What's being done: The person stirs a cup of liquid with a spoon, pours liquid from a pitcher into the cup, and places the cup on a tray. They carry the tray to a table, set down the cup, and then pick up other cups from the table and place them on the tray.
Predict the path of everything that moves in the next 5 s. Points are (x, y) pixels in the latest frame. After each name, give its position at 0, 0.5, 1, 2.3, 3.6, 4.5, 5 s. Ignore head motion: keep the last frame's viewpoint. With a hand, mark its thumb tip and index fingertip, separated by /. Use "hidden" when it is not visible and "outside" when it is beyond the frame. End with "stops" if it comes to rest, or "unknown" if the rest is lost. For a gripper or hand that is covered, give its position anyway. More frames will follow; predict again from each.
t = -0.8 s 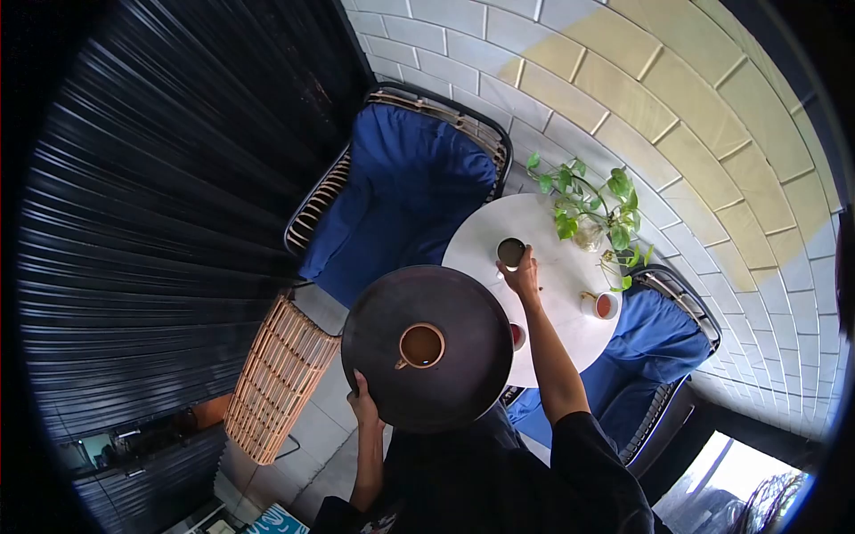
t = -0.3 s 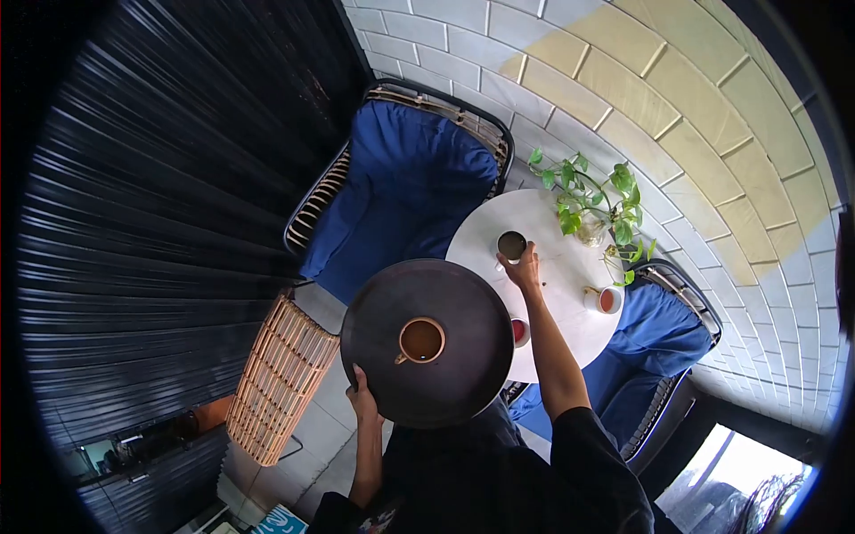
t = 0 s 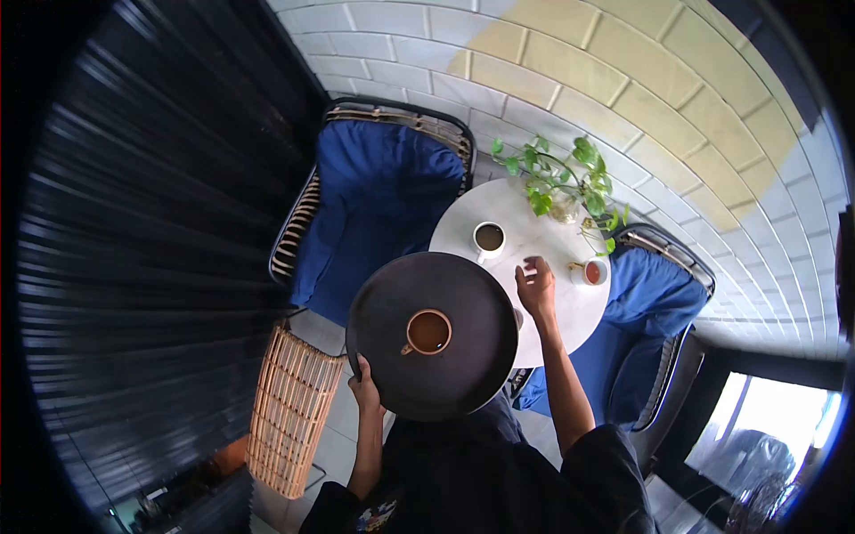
round dark brown tray: (432, 336) (482, 339) (535, 401) outside outside (595, 514) (603, 515)
brown ceramic cup: (429, 332) (485, 333) (541, 394) outside outside hidden hidden
left hand: (359, 355)/(370, 359) (406, 321)/(409, 328) (481, 368)/(484, 369) outside/(572, 531) (623, 517)/(612, 516) (609, 499)/(595, 495) (613, 497)/(603, 504)
right hand: (519, 267)/(525, 261) (467, 378)/(471, 362) (504, 431)/(526, 406) outside outside (597, 529)/(593, 527) (606, 527)/(603, 527)

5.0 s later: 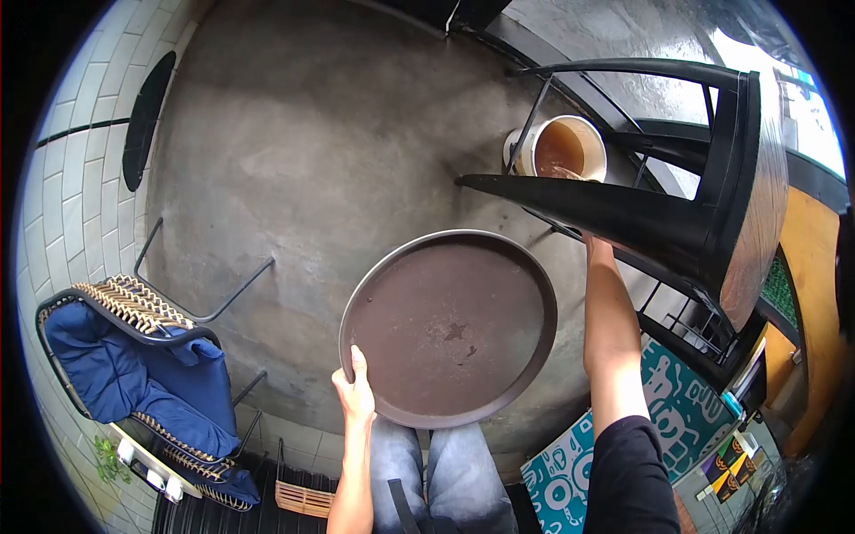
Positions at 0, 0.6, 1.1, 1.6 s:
round dark brown tray: (448, 328) (439, 333) (427, 360) (477, 476)
brown ceramic cup: hidden (607, 178) (594, 249) (529, 511)
left hand: (350, 348)/(370, 367) (344, 353)/(354, 359) (339, 362)/(349, 368) (416, 486)/(409, 467)
right hand: (591, 186)/(588, 194) (591, 187)/(597, 185) (604, 267)/(592, 273) (527, 523)/(507, 525)

